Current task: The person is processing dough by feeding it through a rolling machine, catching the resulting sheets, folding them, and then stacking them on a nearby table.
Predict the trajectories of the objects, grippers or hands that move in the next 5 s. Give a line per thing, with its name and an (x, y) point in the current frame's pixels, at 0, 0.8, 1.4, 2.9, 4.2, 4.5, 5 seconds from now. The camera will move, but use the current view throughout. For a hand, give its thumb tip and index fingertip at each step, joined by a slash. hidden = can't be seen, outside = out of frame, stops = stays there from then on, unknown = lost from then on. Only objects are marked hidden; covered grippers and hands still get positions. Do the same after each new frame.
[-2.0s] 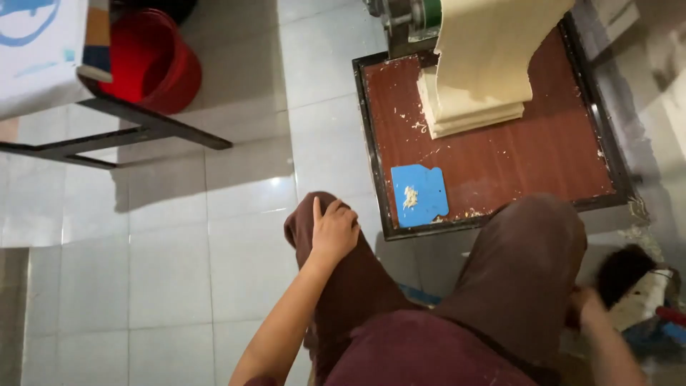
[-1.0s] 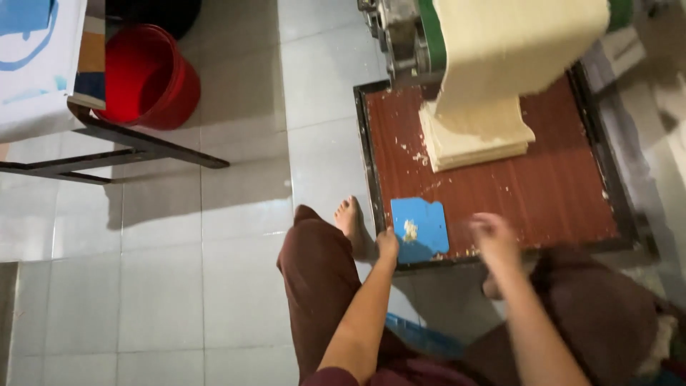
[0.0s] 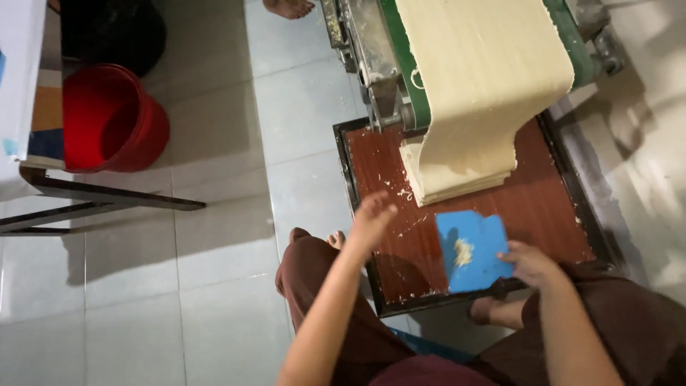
blue plastic dough scraper: (474, 251) (470, 195) (413, 266) stops
long pale dough sheet: (479, 96) (479, 96) (479, 96) (490, 96) (488, 120) (487, 120) (489, 104)
small pile of dough scraps: (462, 253) (447, 145) hidden hidden hidden hidden hidden
left hand: (396, 207)/(386, 194) (366, 169)/(358, 157) (387, 166)/(379, 151) (445, 141)/(433, 137) (426, 166)/(419, 175) (431, 154)/(411, 158) (433, 143)/(423, 144)
right hand: (494, 256)/(493, 246) (490, 206)/(502, 205) (497, 185)/(511, 177) (542, 124)/(557, 120) (495, 154)/(506, 153) (487, 158)/(511, 156) (495, 157)/(521, 135)

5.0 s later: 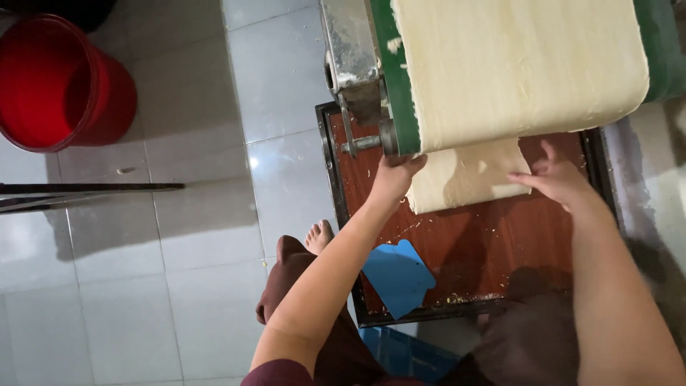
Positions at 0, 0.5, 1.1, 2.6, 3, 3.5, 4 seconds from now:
long pale dough sheet: (509, 107) (510, 111) (506, 121) (503, 119) (509, 114) (510, 123) (508, 125)
left hand: (427, 158)/(417, 151) (447, 168)/(431, 164) (443, 171)/(405, 176) (428, 186)/(389, 155) (447, 162)/(438, 145) (444, 165)/(437, 175) (439, 185)/(402, 194)
right hand: (507, 175)/(546, 143) (576, 131)/(593, 119) (550, 150)/(556, 147) (519, 162)/(551, 143) (578, 128)/(600, 120) (558, 148)/(570, 127) (525, 171)/(526, 161)

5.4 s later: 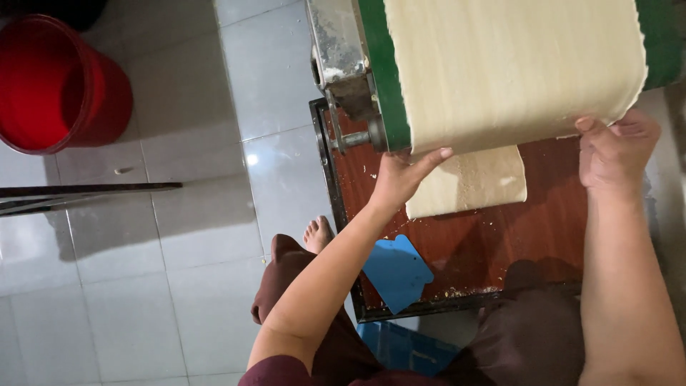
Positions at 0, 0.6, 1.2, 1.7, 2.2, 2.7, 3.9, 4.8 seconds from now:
long pale dough sheet: (506, 107) (500, 114) (500, 113) (502, 105) (513, 105) (506, 114) (508, 113) (521, 125)
left hand: (448, 153)/(447, 144) (439, 174)/(416, 182) (415, 200)/(403, 190) (424, 182)/(384, 159) (449, 160)/(440, 151) (440, 168)/(413, 183) (407, 196)/(401, 194) (454, 183)/(411, 193)
right hand: (572, 122)/(586, 113) (523, 149)/(527, 142) (495, 169)/(519, 175) (500, 165)/(526, 159) (571, 122)/(590, 115) (543, 146)/(556, 148) (505, 170)/(533, 165) (577, 145)/(582, 126)

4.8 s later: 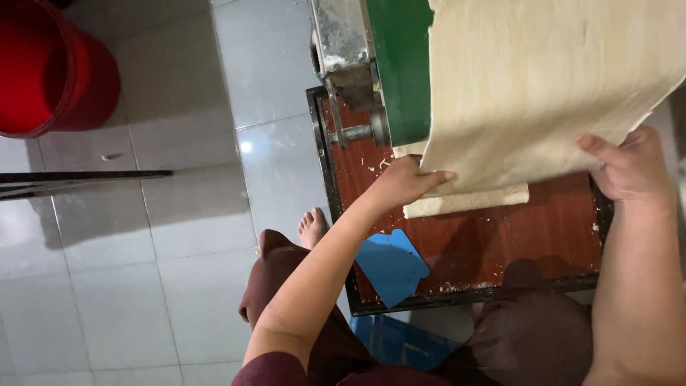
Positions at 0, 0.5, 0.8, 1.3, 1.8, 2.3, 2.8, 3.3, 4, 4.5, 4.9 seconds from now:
blue plastic dough scraper: (391, 266) (391, 266) (391, 266) (391, 266) (391, 266) (391, 266) (391, 266) (396, 270) (407, 278) (407, 231) (407, 199)
long pale dough sheet: (525, 118) (487, 177) (481, 169) (463, 177) (464, 187) (525, 192) (552, 236) (548, 230) stops
left hand: (454, 176)/(409, 186) (432, 195)/(413, 198) (426, 170)/(419, 175) (414, 162)/(394, 165) (436, 161)/(415, 163) (473, 175)/(452, 173) (524, 218)/(490, 198) (411, 245)/(389, 221) (392, 241)/(397, 232) (368, 213)/(359, 192) (353, 209)/(346, 200)
right hand: (580, 140)/(586, 121) (510, 157)/(515, 137) (518, 149)/(525, 137) (510, 140)/(526, 144) (490, 148)/(507, 150) (557, 203)/(558, 198) (577, 267)/(579, 256) (615, 288)/(632, 285) (415, 275)/(438, 230) (516, 132)/(514, 137) (426, 142)/(417, 141)

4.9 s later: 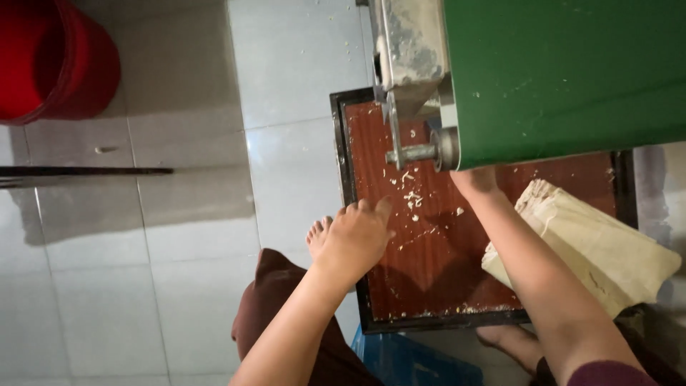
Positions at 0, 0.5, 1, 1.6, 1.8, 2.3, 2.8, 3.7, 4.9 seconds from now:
blue plastic dough scraper: (436, 222) (432, 183) (430, 196) (421, 202) (414, 163) (409, 220) (450, 229) (442, 252) outside
long pale dough sheet: (579, 249) (579, 249) (579, 249) (579, 249) (579, 249) (579, 249) (579, 249) (579, 249) (581, 263)
loose dough crumbs: (411, 196) (411, 196) (400, 211) (400, 211) (394, 214) (402, 228) (406, 221) (429, 236) outside
left hand: (383, 231)/(376, 221) (376, 227)/(368, 212) (378, 225)/(367, 210) (377, 225)/(365, 207) (371, 222)/(360, 206) (364, 218)/(356, 208) (394, 258)/(376, 207) (418, 215)/(417, 214) (541, 282)/(543, 266)
right hand: (452, 158)/(441, 156) (455, 199)/(459, 198) (434, 211)/(435, 208) (430, 205)/(434, 205) (440, 182)/(444, 181) (448, 234)/(436, 230) (452, 233)/(472, 229) (439, 256)/(446, 241) outside

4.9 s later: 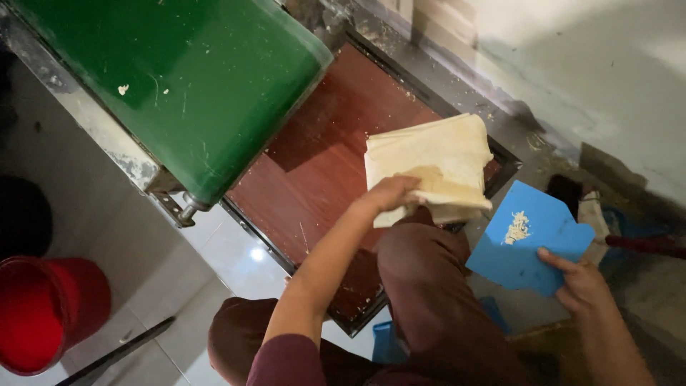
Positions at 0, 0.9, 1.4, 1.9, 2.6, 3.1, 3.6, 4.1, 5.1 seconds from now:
blue plastic dough scraper: (528, 240) (446, 187) (555, 233) (372, 187) (348, 249) stops
long pale dough sheet: (429, 168) (426, 153) (429, 168) (440, 167) (421, 162) (417, 134) (324, 353) hidden outside
loose dough crumbs: (517, 227) (427, 166) hidden hidden hidden hidden hidden hidden hidden
left hand: (424, 201)/(427, 187) (429, 118)/(439, 113) (418, 209)/(432, 200) (357, 207)/(355, 194) (383, 191)/(362, 185) (399, 157)/(390, 175) (221, 312)/(272, 273) outside outside
right hand: (543, 248)/(549, 226) (461, 187)/(460, 184) (563, 233)/(562, 235) (393, 198)/(412, 178) (447, 160)/(473, 163) (437, 144)/(458, 150) outside outside outside

